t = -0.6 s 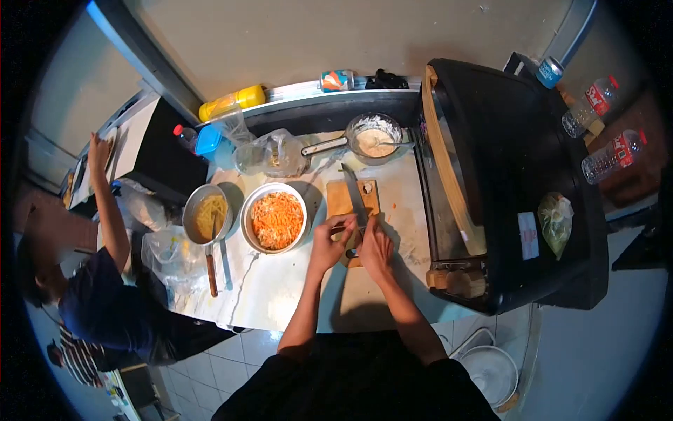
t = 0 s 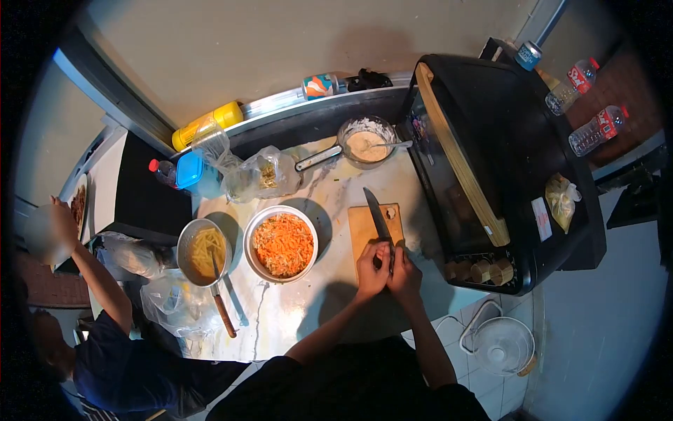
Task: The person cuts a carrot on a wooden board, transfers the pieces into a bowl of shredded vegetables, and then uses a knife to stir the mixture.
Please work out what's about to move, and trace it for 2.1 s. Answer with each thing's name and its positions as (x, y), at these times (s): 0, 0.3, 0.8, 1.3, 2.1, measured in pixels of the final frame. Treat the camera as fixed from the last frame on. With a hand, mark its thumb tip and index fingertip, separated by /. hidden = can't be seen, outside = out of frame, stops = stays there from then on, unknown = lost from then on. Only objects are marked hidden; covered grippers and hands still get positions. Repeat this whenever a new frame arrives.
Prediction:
saucepan of batter with spoon: (366, 143) (366, 143) (367, 145) (381, 146) (381, 146)
left hand: (386, 244)/(385, 240) (378, 214)/(379, 203) (335, 170)/(333, 152) (397, 183)/(378, 156) (342, 253)/(340, 229)

